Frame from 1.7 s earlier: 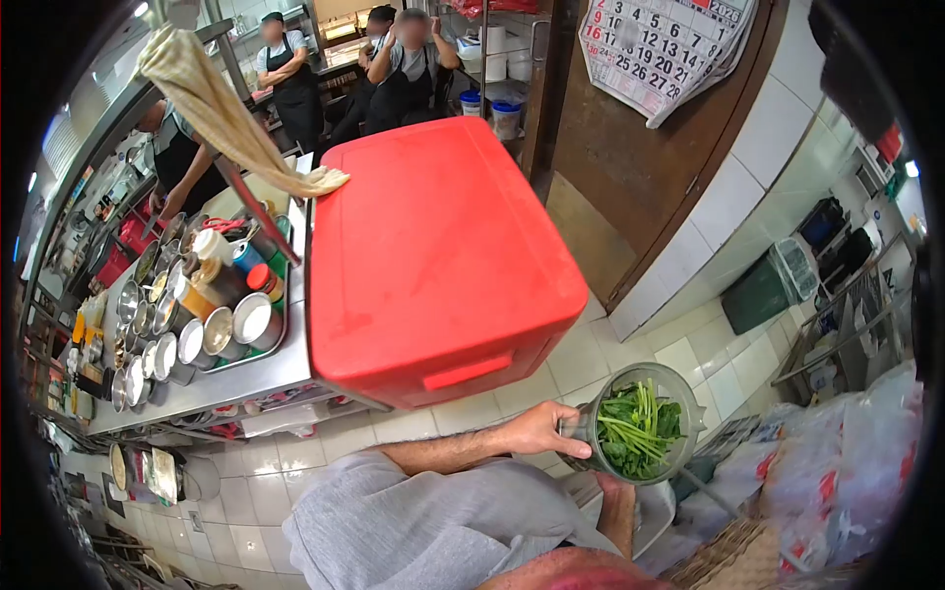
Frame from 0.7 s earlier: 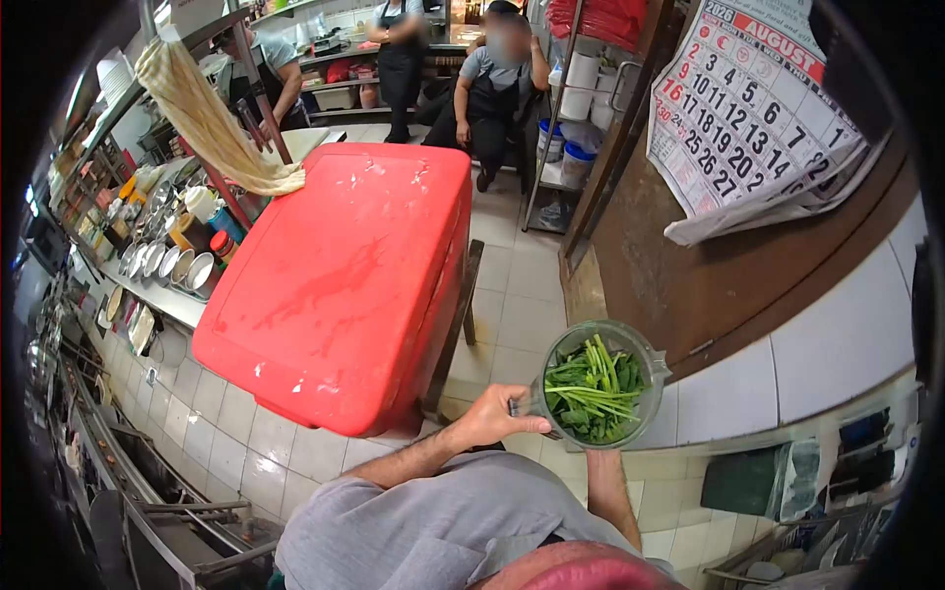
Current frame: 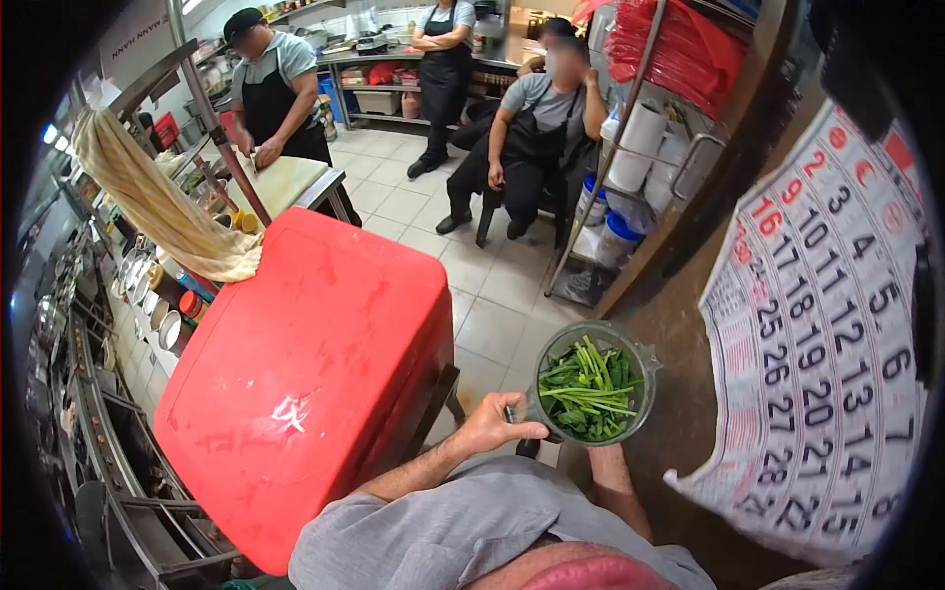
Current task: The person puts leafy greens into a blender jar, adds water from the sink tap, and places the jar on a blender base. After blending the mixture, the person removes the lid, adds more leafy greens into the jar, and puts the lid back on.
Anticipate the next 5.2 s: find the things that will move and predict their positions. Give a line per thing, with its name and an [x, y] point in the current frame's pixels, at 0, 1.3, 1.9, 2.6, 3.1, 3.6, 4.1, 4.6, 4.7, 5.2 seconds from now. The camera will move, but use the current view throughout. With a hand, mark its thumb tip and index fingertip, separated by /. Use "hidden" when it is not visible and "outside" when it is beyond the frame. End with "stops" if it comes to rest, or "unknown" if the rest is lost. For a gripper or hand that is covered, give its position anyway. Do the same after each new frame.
clear blender jar with leafy greens: [591, 385] [413, 145] [379, 106] [361, 73] [345, 60] [344, 40] [353, 20] [363, 19] stops
left hand: [546, 432]/[535, 419] [420, 143]/[413, 146] [375, 101]/[371, 104] [354, 69]/[352, 72] [338, 60]/[335, 62] [335, 40]/[333, 42] [345, 19]/[343, 21] [355, 16]/[355, 17] stops
right hand: [612, 383]/[590, 372] [425, 157]/[417, 173] [396, 121]/[391, 131] [376, 85]/[374, 93] [358, 69]/[355, 74] [356, 48]/[353, 52] [365, 26]/[364, 29] [375, 23]/[375, 26] stops

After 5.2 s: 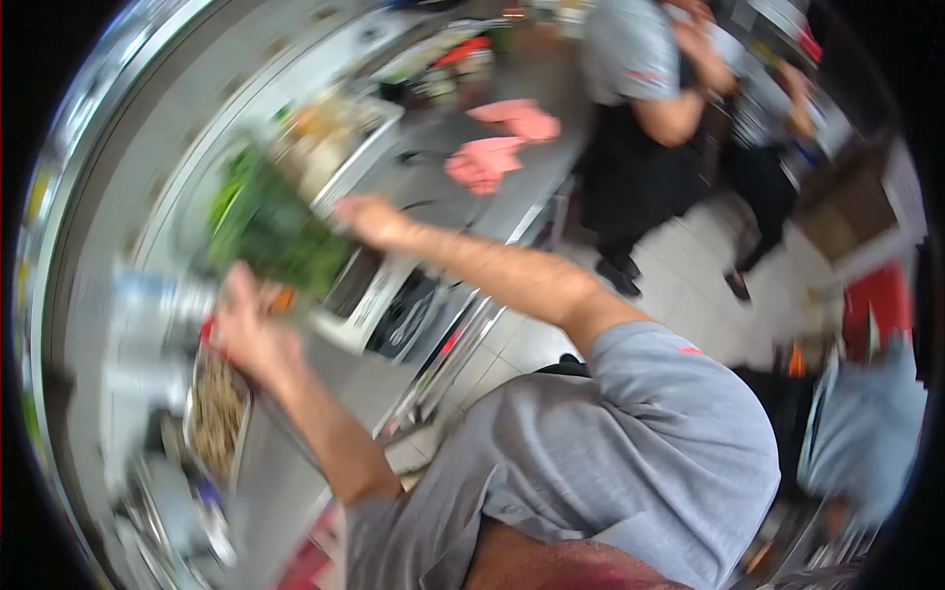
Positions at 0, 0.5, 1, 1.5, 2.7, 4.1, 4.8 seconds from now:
left hand: [238, 267]/[248, 268] [502, 201]/[454, 210] [796, 263]/[797, 254] [825, 349]/[830, 347] [744, 498]/[743, 495] outside/[655, 589] [697, 581]/[695, 575]
right hand: [333, 207]/[334, 207] [655, 234]/[649, 228] [789, 323]/[784, 321] [797, 378]/[793, 378] [797, 588]/[796, 588] [813, 580]/[821, 578] unknown

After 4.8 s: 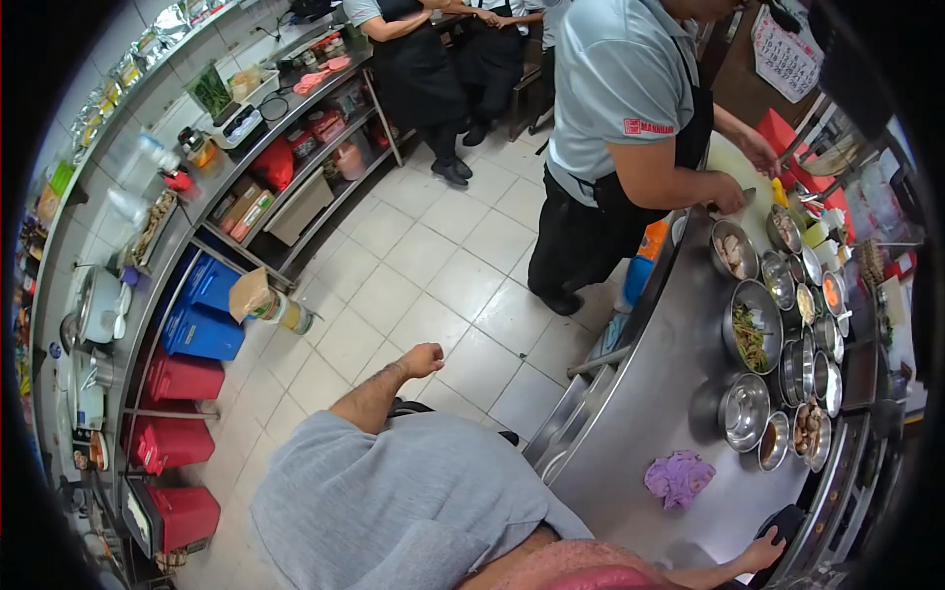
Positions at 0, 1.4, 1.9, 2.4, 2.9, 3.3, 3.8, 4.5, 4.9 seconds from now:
black blender lid: [783, 527] [180, 106] [181, 71] [191, 69] [194, 66] [196, 67] [205, 58] [208, 47] [208, 47]
black power cord with plug: [275, 103] [275, 103] [275, 103] [275, 103] [275, 103] [275, 103] [293, 107] [280, 67] [251, 83]
left hand: [441, 363]/[438, 355] [220, 136]/[188, 129] [184, 68]/[170, 61] [195, 67]/[195, 59] [198, 63]/[197, 56] [198, 68]/[194, 58] [206, 61]/[200, 53] stops
right hand: [778, 523]/[784, 536] [231, 126]/[239, 115] [263, 115]/[270, 116] [263, 114]/[268, 116] [265, 105]/[269, 108] [264, 93]/[268, 95] [276, 81]/[277, 77] [249, 57]/[251, 61] [219, 58]/[222, 63]

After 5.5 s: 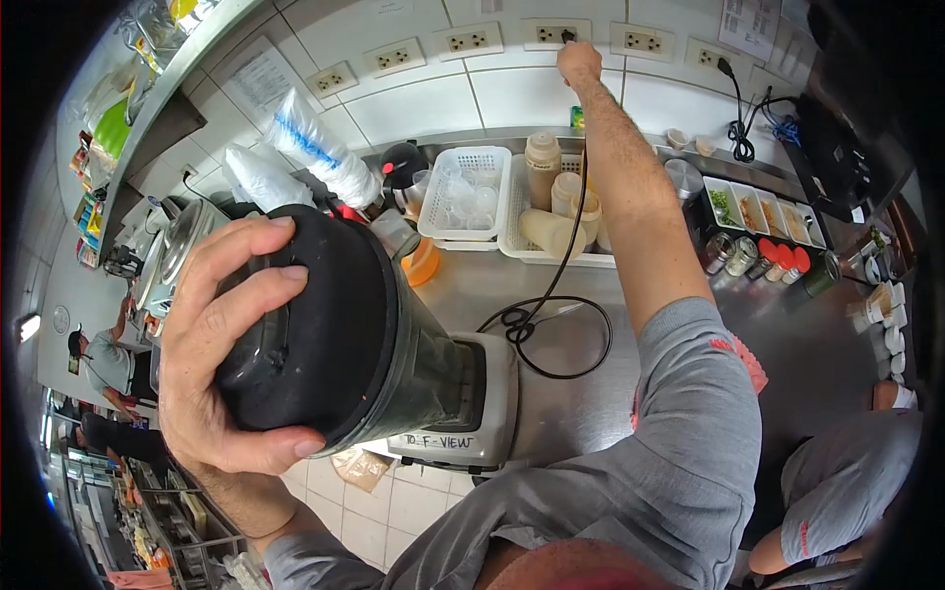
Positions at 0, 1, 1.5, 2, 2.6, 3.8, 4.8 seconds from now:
black blender lid: [307, 327] [288, 389] hidden hidden [272, 411] [268, 424] [274, 425]
black power cord with plug: [569, 251] [443, 455] stops
left hand: [318, 446]/[290, 275] [300, 428]/[278, 295] unknown
right hand: [566, 47]/[565, 55] [637, 172]/[636, 168] unknown

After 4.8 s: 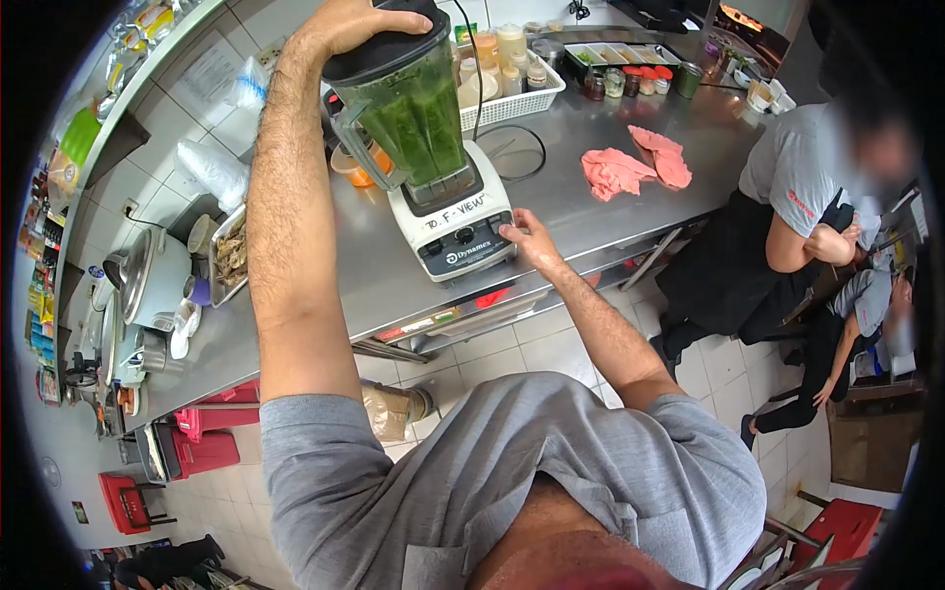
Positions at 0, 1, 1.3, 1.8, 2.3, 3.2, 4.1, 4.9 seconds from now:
black blender lid: [387, 41] [386, 40] [392, 36] [382, 30] [374, 25] [381, 34] stops
left hand: [428, 23]/outside [426, 22]/outside [421, 21]/outside [403, 20]/outside [405, 15]/outside [419, 30]/outside stops
right hand: [500, 223]/[509, 210] [502, 223]/[513, 210] [504, 225]/[513, 213] [504, 217]/[512, 209] [498, 75]/[502, 69] [497, 223]/[506, 203] stops

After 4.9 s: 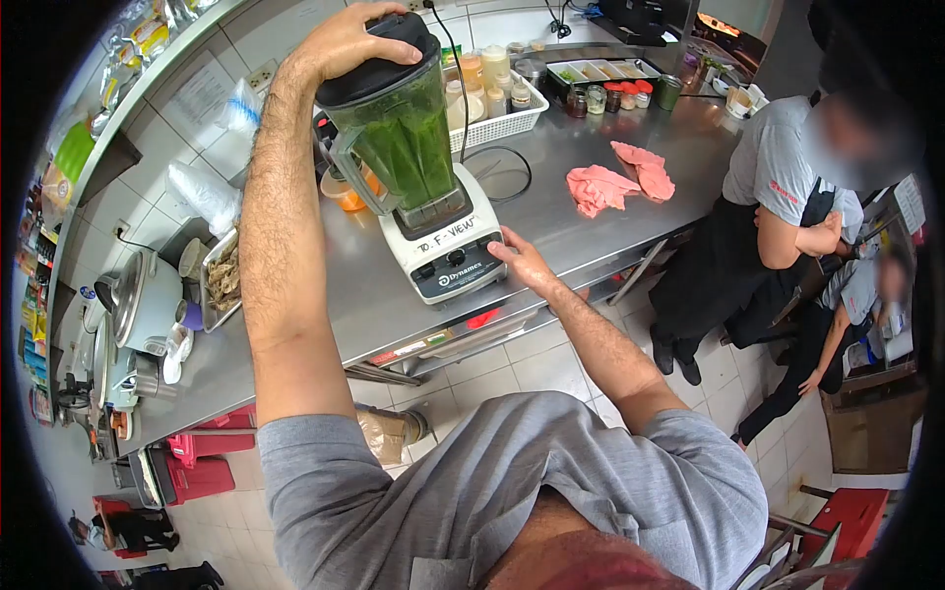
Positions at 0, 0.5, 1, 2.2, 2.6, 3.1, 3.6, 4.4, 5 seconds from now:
clear blender jar with leafy greens: [402, 147] [402, 147] [402, 147] [466, 72] [711, 344] [787, 534] [834, 530] hidden hidden
black blender lid: [378, 59] [379, 60] [380, 61] outside [807, 343] [829, 535] hidden [897, 427] [901, 429]
left hand: [416, 53]/[403, 12] [418, 55]/[408, 16] [415, 50]/[405, 5] outside [803, 357]/[863, 297] [818, 543]/[849, 525] unknown
right hand: [490, 244]/[496, 223] [489, 246]/[497, 224] [476, 215]/[499, 192] [373, 97]/[388, 107] [711, 417]/[705, 418] [774, 555]/[770, 558] [834, 545]/[828, 549] unknown

